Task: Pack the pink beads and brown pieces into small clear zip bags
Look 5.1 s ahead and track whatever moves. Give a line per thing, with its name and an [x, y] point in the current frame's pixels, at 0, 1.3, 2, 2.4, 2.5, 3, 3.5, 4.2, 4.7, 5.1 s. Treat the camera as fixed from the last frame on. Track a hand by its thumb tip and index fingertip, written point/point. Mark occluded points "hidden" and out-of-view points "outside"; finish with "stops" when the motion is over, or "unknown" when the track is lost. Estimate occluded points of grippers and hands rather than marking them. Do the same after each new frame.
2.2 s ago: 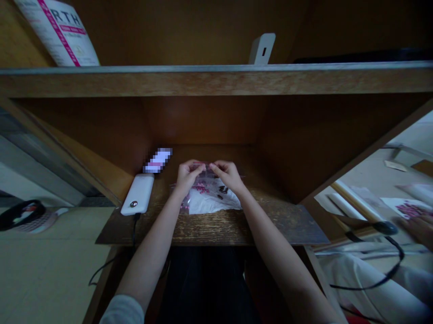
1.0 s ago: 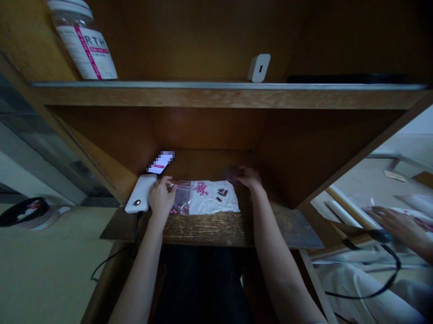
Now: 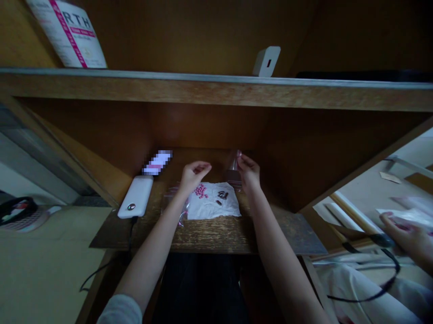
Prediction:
small clear zip bag: [233, 167] [209, 178] [211, 183] stops
left hand: [211, 167]/[210, 165] [208, 171]/[208, 173] stops
right hand: [237, 158]/[237, 156] [210, 171]/[208, 169] [213, 172]/[209, 175] [214, 172]/[209, 175] [213, 172]/[209, 175] [213, 171]/[211, 175] [214, 170]/[212, 174] [209, 175]/[206, 174] [209, 176]/[206, 176] [213, 173]/[211, 175]

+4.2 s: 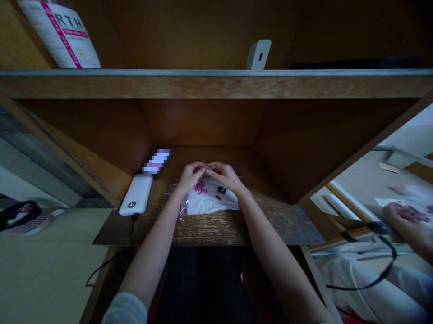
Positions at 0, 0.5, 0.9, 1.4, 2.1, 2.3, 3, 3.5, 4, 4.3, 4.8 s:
small clear zip bag: [207, 177] [208, 178] [209, 180] [211, 178] [208, 175] [208, 175] [205, 177] [204, 177] [202, 176] [201, 173] [195, 164]
left hand: [207, 167]/[208, 171] [206, 169]/[209, 171] [206, 169]/[208, 172] [205, 171]/[205, 174] [212, 177]/[207, 155] [212, 177]/[206, 155] [206, 174]/[206, 158] [205, 172]/[205, 160] [202, 173]/[204, 160] [201, 170]/[203, 158] [200, 165]/[196, 153]
right hand: [207, 171]/[205, 170] [208, 172]/[204, 173] [211, 169]/[210, 171] [216, 166]/[216, 167] [213, 168]/[209, 169] [213, 167]/[210, 168] [206, 170]/[204, 171] [206, 169]/[204, 170] [204, 172]/[203, 172] [204, 171]/[202, 169] [212, 175]/[209, 173]

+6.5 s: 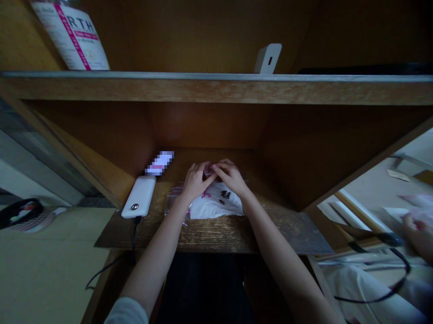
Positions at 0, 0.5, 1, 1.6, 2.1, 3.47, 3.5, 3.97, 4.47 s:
small clear zip bag: [208, 171] [209, 170] [190, 162] [192, 163] [198, 165] [201, 165] [201, 165] [200, 166] [210, 173]
left hand: [216, 174]/[212, 164] [215, 173]/[210, 162] [197, 162]/[189, 154] [198, 163]/[190, 157] [205, 167]/[199, 160] [206, 169]/[201, 160] [206, 169]/[201, 160] [207, 168]/[202, 161] [217, 177]/[215, 170]
right hand: [213, 167]/[210, 170] [215, 166]/[213, 172] [209, 176]/[206, 176] [202, 180]/[199, 179] [212, 164]/[211, 165] [211, 184]/[205, 183] [211, 184]/[205, 183] [211, 183]/[207, 182] [220, 164]/[218, 165]

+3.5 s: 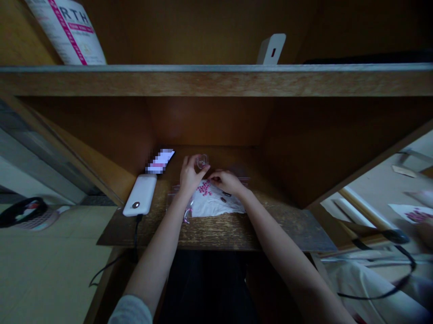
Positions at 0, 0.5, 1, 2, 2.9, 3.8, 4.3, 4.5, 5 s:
small clear zip bag: [202, 163] [201, 163] [211, 171] hidden hidden [209, 169] [195, 162] stops
left hand: [207, 166]/[202, 158] [208, 166]/[203, 158] [218, 175]/[216, 167] unknown
right hand: [212, 181]/[206, 181] [212, 180]/[208, 180] [221, 162]/[220, 163] [215, 177]/[213, 178] [213, 181]/[211, 182] [217, 165]/[215, 165] [212, 179]/[207, 178] [210, 183]/[205, 183] [210, 183]/[206, 183]

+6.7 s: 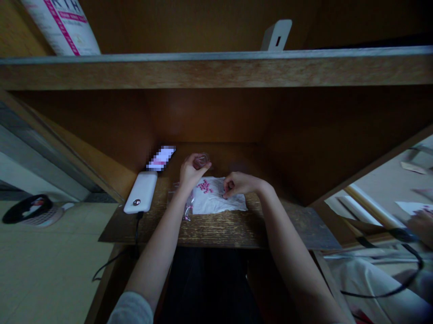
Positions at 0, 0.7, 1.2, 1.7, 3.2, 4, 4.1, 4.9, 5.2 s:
small clear zip bag: [201, 162] [204, 163] [210, 169] [211, 167] [215, 167] [213, 171] [213, 174] [214, 168] [184, 152]
small brown piece: [225, 196] [222, 178] [213, 167] hidden hidden hidden hidden hidden hidden
left hand: [209, 164]/[203, 157] [212, 166]/[206, 159] [219, 173]/[216, 165] [218, 173]/[214, 161] [211, 160]/[209, 164] [215, 165]/[213, 164] [215, 166]/[214, 164] [210, 157]/[214, 161] [174, 138]/[180, 144]
right hand: [225, 199]/[226, 196] [222, 182]/[223, 182] [216, 166]/[216, 167] [218, 168]/[217, 171] [224, 160]/[226, 152] [218, 164]/[216, 155] [218, 165]/[215, 156] [224, 159]/[225, 148] [239, 152]/[238, 152]

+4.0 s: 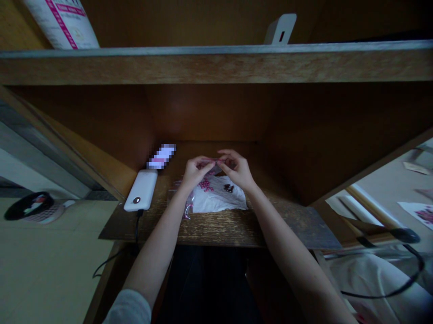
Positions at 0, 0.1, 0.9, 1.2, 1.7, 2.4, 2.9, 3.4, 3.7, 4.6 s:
small clear zip bag: [214, 169] [214, 173] [215, 166] [185, 150] [179, 195] [179, 186] stops
empty clear zip bag: hidden hidden hidden [240, 169] [240, 169] [240, 169] [240, 167] [235, 155] [221, 157] [199, 158]
left hand: [215, 163]/[213, 163] [216, 164]/[214, 163] [211, 156]/[214, 159] [174, 136]/[181, 142] [177, 182]/[174, 179] [192, 195]/[188, 181] [204, 180]/[202, 167] [222, 167]/[221, 166] [222, 167]/[222, 167] [202, 155]/[201, 159]
right hand: [219, 163]/[216, 153] [218, 163]/[215, 154] [225, 157]/[226, 146] [240, 150]/[239, 150] [245, 154]/[243, 150] [240, 162]/[239, 158] [240, 169]/[240, 166] [239, 152]/[241, 148] [229, 153]/[234, 151] [229, 159]/[227, 158]

